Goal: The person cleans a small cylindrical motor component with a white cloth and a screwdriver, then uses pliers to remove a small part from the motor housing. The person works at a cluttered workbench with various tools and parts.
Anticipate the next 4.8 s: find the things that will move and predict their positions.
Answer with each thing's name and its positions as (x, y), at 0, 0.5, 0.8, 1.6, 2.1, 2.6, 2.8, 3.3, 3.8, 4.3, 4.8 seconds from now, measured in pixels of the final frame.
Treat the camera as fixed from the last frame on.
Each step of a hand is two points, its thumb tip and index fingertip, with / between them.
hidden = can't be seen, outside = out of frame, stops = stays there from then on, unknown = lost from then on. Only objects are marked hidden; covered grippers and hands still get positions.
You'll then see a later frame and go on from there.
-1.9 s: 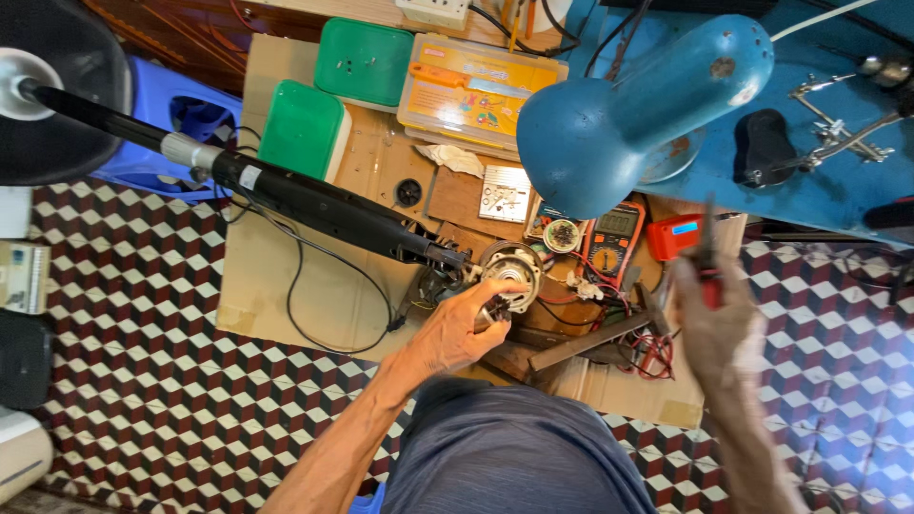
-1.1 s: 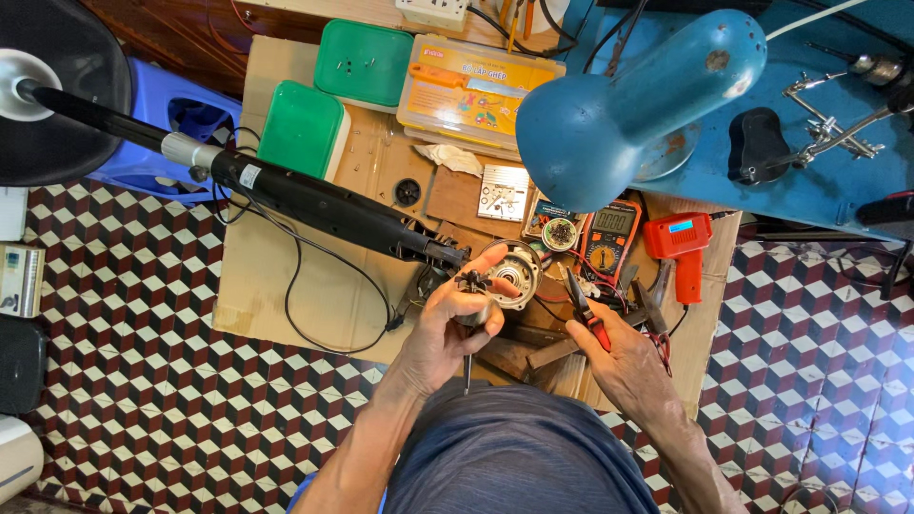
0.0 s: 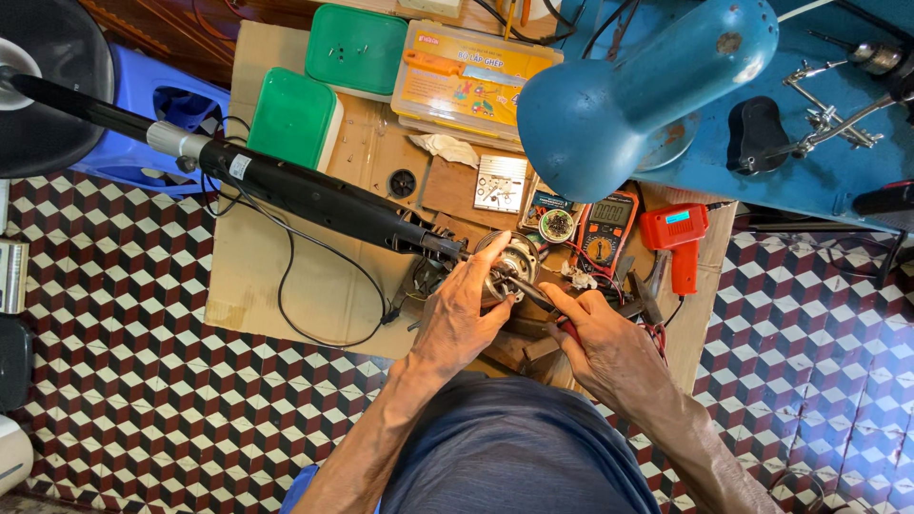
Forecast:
red-handled long-nose pliers: (551, 310) (555, 311) (556, 312) (551, 323) (529, 312) (558, 300) (548, 300) (547, 305) (552, 304) stops
cylindrical metal rotor with shaft: (496, 287) (503, 287) (504, 290) (488, 292) (474, 301) (488, 302) (490, 306) (493, 311) stops
small black plastic impeller: (504, 283) (510, 277) (513, 280) (508, 295) (490, 305) (511, 312) (507, 311) (511, 314) stops
left hand: (514, 300)/(506, 232) (522, 298)/(510, 232) (526, 294)/(517, 243) (510, 314)/(513, 279) (481, 315)/(501, 288) (490, 312)/(499, 273) (495, 316)/(504, 276) (499, 319)/(508, 276) (501, 323)/(513, 274) (502, 322)/(517, 264) (504, 320)/(517, 260)
right hand: (555, 333)/(548, 283) (552, 334)/(551, 287) (551, 332)/(556, 293) (546, 342)/(548, 305) (553, 343)/(538, 297) (532, 314)/(530, 300) (523, 316)/(520, 300) (531, 318)/(522, 310) (535, 315)/(526, 312) stops

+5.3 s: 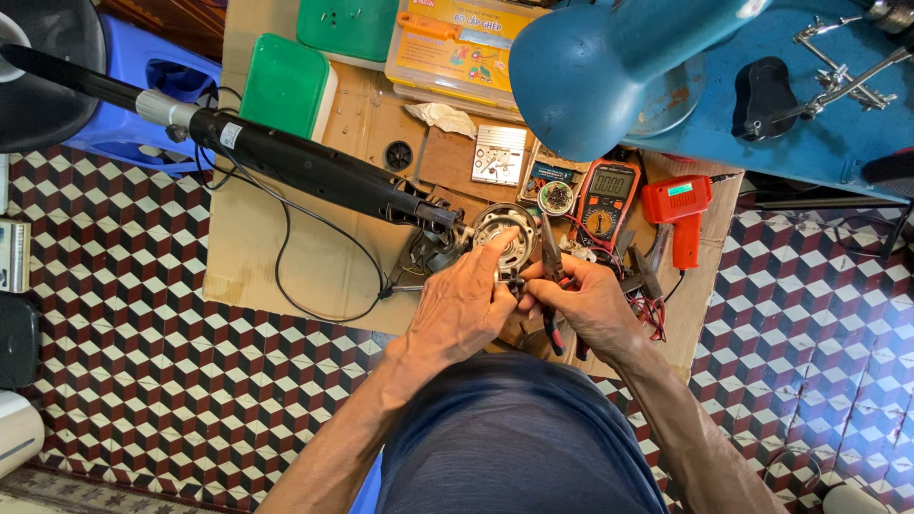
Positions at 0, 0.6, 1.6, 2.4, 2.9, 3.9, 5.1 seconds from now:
red-handled long-nose pliers: (554, 271) (585, 262) (548, 278) (553, 283) (561, 287) (561, 298) (596, 263)
cylindrical metal rotor with shaft: (493, 286) (488, 289) (499, 267) (500, 262) (505, 267) (502, 277) (442, 302)
small black plastic impeller: (516, 287) hidden (514, 264) (514, 255) (517, 262) (514, 271) (549, 231)
left hand: (503, 288)/(509, 225) (490, 266)/(500, 261) (518, 283)/(509, 220) (524, 277)/(508, 207) (525, 274)/(509, 249) (517, 301)/(515, 275) (473, 314)/(461, 314)
right hand: (535, 284)/(525, 280) (565, 268)/(555, 262) (574, 308)/(567, 249) (555, 309)/(559, 260) (553, 309)/(566, 278) (548, 317)/(562, 286) (588, 282)/(604, 257)

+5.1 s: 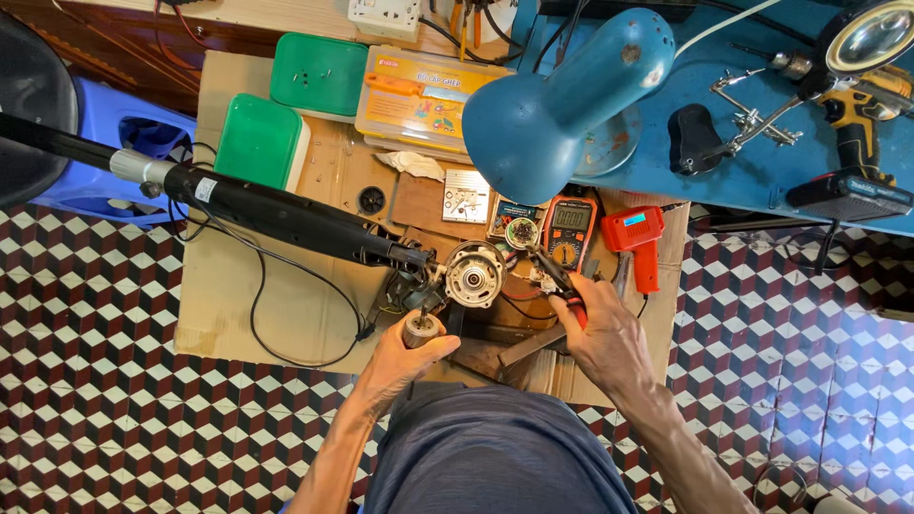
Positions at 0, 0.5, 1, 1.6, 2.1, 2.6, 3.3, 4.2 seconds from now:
red-handled long-nose pliers: (563, 284) (536, 264) (533, 270) (542, 275) (608, 336) (647, 351) (611, 317) hidden
cylindrical metal rotor with shaft: (421, 330) (433, 301) (456, 286) (467, 276) hidden hidden (568, 228) (521, 253)
small black plastic impeller: (516, 257) (490, 245) (493, 253) (504, 251) (583, 193) (648, 144) (658, 145) (658, 145)
left hand: (452, 339)/(441, 340) (447, 280)/(453, 260) (481, 248)/(489, 255) (490, 244)/(493, 253) (593, 209)/(588, 213) (650, 144)/(633, 144) (597, 213)/(576, 188) (537, 242)/(522, 228)
right hand: (557, 302)/(570, 278) (555, 296)/(554, 251) (550, 299)/(547, 254) (564, 309)/(563, 257) (603, 361)/(613, 342) (641, 378)/(642, 367) (606, 344)/(607, 325) (524, 280)/(543, 240)

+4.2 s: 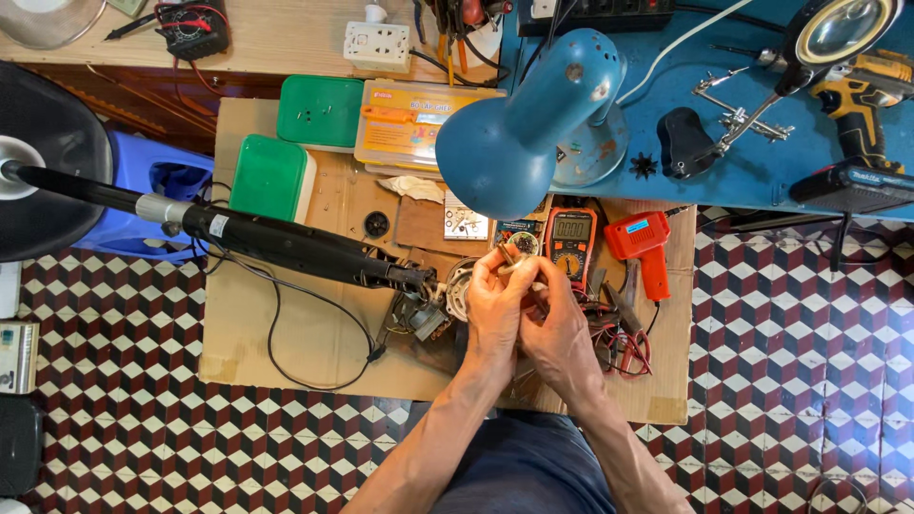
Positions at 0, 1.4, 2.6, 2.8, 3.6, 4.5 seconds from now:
cylindrical metal rotor with shaft: (514, 274) (526, 256) (539, 282) (540, 283) (549, 279) (538, 270)
left hand: (528, 263)/(516, 249) (507, 247)/(508, 226) (517, 278)/(514, 250) (522, 279)/(519, 254) (524, 276)/(522, 260) (490, 269)/(491, 248)
right hand: (517, 300)/(535, 261) (518, 280)/(534, 238) (529, 305)/(547, 266) (531, 307)/(549, 266) (634, 292)/(622, 279) (614, 264)/(602, 263)

